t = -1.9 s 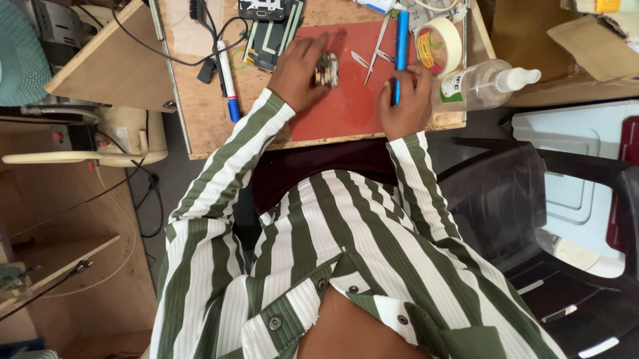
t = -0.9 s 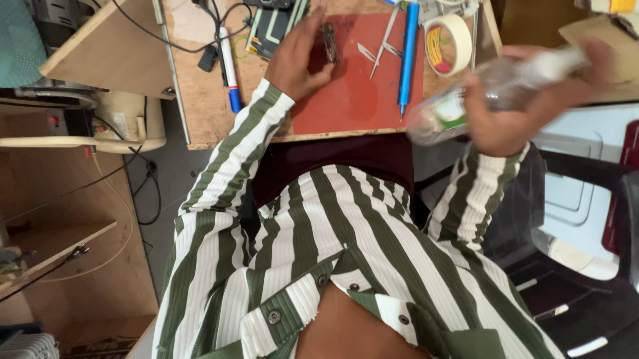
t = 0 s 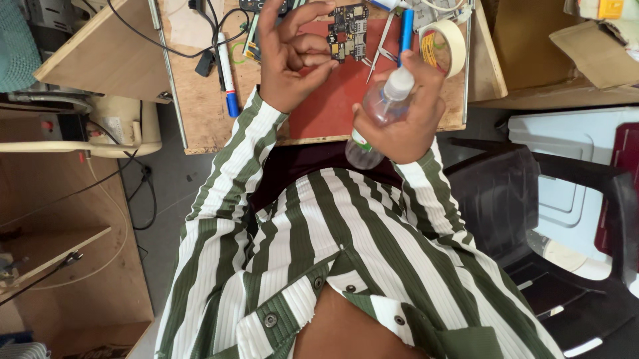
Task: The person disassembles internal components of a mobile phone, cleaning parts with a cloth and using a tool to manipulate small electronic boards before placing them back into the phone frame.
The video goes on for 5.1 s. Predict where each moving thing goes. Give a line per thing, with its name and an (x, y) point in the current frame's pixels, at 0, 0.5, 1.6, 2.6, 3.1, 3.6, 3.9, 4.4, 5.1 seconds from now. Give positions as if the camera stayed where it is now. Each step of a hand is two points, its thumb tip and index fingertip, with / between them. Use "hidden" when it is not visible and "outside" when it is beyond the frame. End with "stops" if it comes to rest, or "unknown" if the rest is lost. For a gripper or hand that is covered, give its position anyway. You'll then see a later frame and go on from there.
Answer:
small phone circuit board: (348, 32) (339, 27) (327, 34) (331, 35) (329, 39) (330, 51) stops
clear spray bottle: (380, 115) (371, 118) (359, 127) (356, 127) (358, 129) (483, 112) (476, 91) (476, 87) (475, 94)
black cleaning brush: (213, 27) (213, 27) (213, 27) (213, 27) (213, 27) (213, 27) (213, 27) (212, 36) (199, 29)
left hand: (331, 63)/(282, 0) (324, 53)/outside (315, 58)/(283, 1) (319, 58)/(290, 2) (317, 60)/(288, 6) (316, 73)/(299, 15) (315, 74)/(324, 30) outside outside
right hand: (360, 103)/(408, 57) (353, 102)/(389, 61) (346, 112)/(376, 77) (341, 118)/(366, 83) (344, 116)/(372, 83) (484, 89)/(569, 96) (465, 76)/(552, 80) (457, 87)/(545, 80) (442, 100)/(526, 98)

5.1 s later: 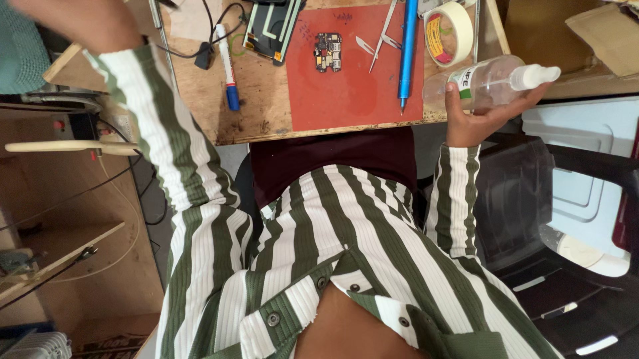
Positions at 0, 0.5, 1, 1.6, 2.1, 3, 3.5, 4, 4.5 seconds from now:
small phone circuit board: (327, 52) (327, 52) (327, 52) (326, 53) (325, 52) (322, 6) (333, 35) (331, 57) (333, 57)
black cleaning brush: (196, 28) (169, 20) (348, 87) (364, 79) (358, 75) (368, 74) (371, 69) (345, 69) (340, 73)
left hand: outside (92, 11)/outside (342, 68)/(330, 45) (327, 70)/(320, 22) (325, 51)/(328, 37) (317, 16)/outside (335, 26)/(335, 18) (311, 25)/(345, 28) (320, 28)/(348, 34)
right hand: (452, 91)/(543, 86) (451, 95)/(542, 90) (343, 115)/(360, 85) (366, 95)/(359, 92) (361, 86)/(361, 64) (370, 83)/(369, 59) (372, 79)/(371, 52) (353, 91)/(349, 63) (351, 94)/(341, 66)

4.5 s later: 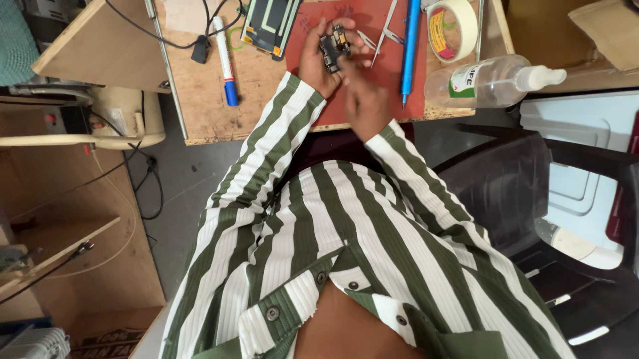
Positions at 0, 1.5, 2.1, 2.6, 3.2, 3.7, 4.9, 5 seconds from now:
small phone circuit board: (334, 49) (343, 50) (334, 49) (334, 58) (335, 49) (330, 29) (331, 22) (325, 11)
black cleaning brush: (340, 66) (334, 62) (341, 77) (346, 63) (336, 79) (353, 34) (348, 14) (341, 18)
left hand: (321, 18)/(349, 25) (317, 21)/(352, 36) (316, 17)/(345, 28) (319, 29)/(347, 39) (316, 18)/(347, 28) outside/(351, 2) outside outside
right hand: (352, 86)/(342, 58) (344, 79)/(340, 51) (346, 97)/(340, 71) (355, 86)/(351, 59) (348, 105)/(339, 78) (366, 70)/(357, 36) (365, 46)/(358, 10) (355, 60)/(349, 26)

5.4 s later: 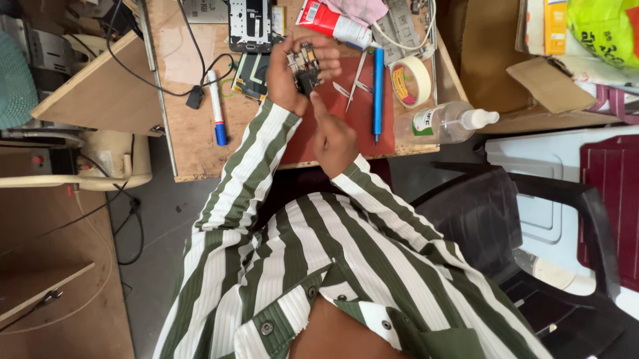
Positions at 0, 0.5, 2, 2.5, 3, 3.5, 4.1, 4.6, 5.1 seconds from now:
small phone circuit board: (305, 66) (320, 74) (332, 57) (309, 38) (304, 52) (307, 50) (308, 54) (314, 56) (325, 61)
black cleaning brush: (310, 94) (318, 74) (344, 56) (320, 83) (320, 71) (315, 80) (336, 77) (323, 83) (321, 99)
left hand: (284, 36)/(321, 42) (302, 44)/(341, 56) (318, 50)/(335, 30) (280, 27)/(313, 12) (272, 30)/(308, 13) (275, 25)/(308, 18) (274, 29)/(306, 21) (288, 30)/(319, 26) (297, 34)/(332, 30)
right hand: (324, 123)/(314, 91) (336, 96)/(328, 67) (348, 80)/(349, 55) (329, 105)/(328, 77) (334, 96)/(330, 72) (331, 105)/(325, 81) (346, 100)/(344, 76) (335, 111)/(329, 94) (331, 115)/(329, 92)

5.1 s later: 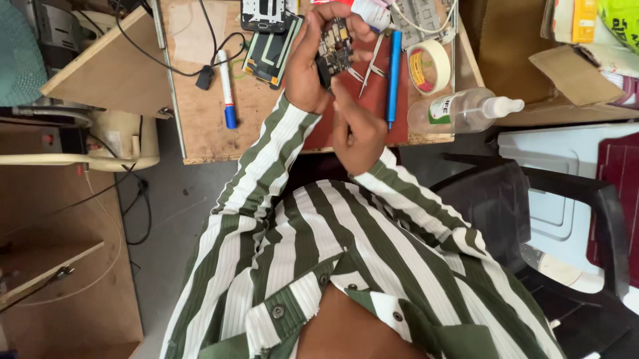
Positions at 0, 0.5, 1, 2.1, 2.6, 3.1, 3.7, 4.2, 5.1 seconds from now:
small phone circuit board: (334, 46) (332, 50) (330, 58) (330, 51) (339, 61) (327, 56) (318, 61) (315, 56) (311, 61)
black cleaning brush: (329, 87) (326, 77) (343, 53) (331, 74) (331, 64) (336, 70) (325, 85) (332, 78) (339, 92)
left hand: (305, 16)/(342, 12) (292, 18)/(353, 14) (291, 21)/(357, 21) (284, 23)/(351, 16) (300, 30)/(358, 31) (286, 24)/(343, 20) (279, 33)/(337, 28) (273, 27)/(335, 23) (276, 25)/(319, 26)
right hand: (340, 104)/(338, 80) (341, 100)/(336, 74) (355, 86)/(351, 57) (343, 94)/(339, 65) (346, 88)/(343, 60) (350, 96)/(345, 66) (339, 110)/(333, 82) (348, 106)/(343, 81) (352, 114)/(345, 84)

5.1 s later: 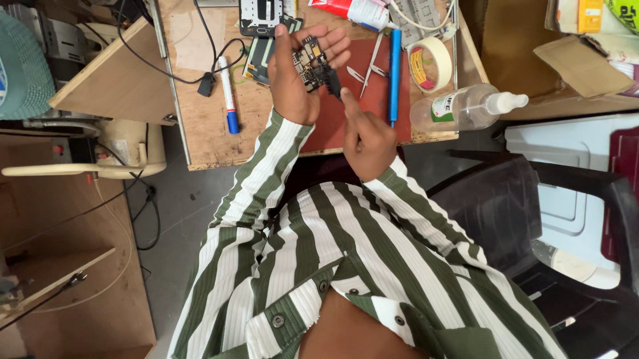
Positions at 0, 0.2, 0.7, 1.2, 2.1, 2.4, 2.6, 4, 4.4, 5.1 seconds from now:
small phone circuit board: (312, 64) (310, 63) (316, 58) (328, 67) (311, 64) (308, 69) (323, 82) (317, 79) (324, 75) (323, 78)
black cleaning brush: (339, 95) (355, 92) (342, 87) (335, 85) (327, 89) (324, 96) (333, 81) (334, 89) (339, 70) (338, 75)
left hand: (276, 30)/(319, 30) (275, 29)/(301, 44) (298, 15)/(325, 45) (322, 23)/(364, 33) (306, 30)/(343, 27) (299, 37)/(333, 29) (318, 52)/(353, 51) (303, 34)/(354, 37) (323, 40)/(360, 37) (328, 41)/(362, 46)
right hand: (353, 115)/(345, 87) (364, 108)/(362, 84) (351, 102)/(348, 78) (347, 108)/(341, 82) (341, 109)/(334, 82) (338, 115)/(330, 87) (346, 103)/(339, 75) (347, 105)/(341, 81) (351, 97)/(346, 72) (352, 94)/(347, 70)

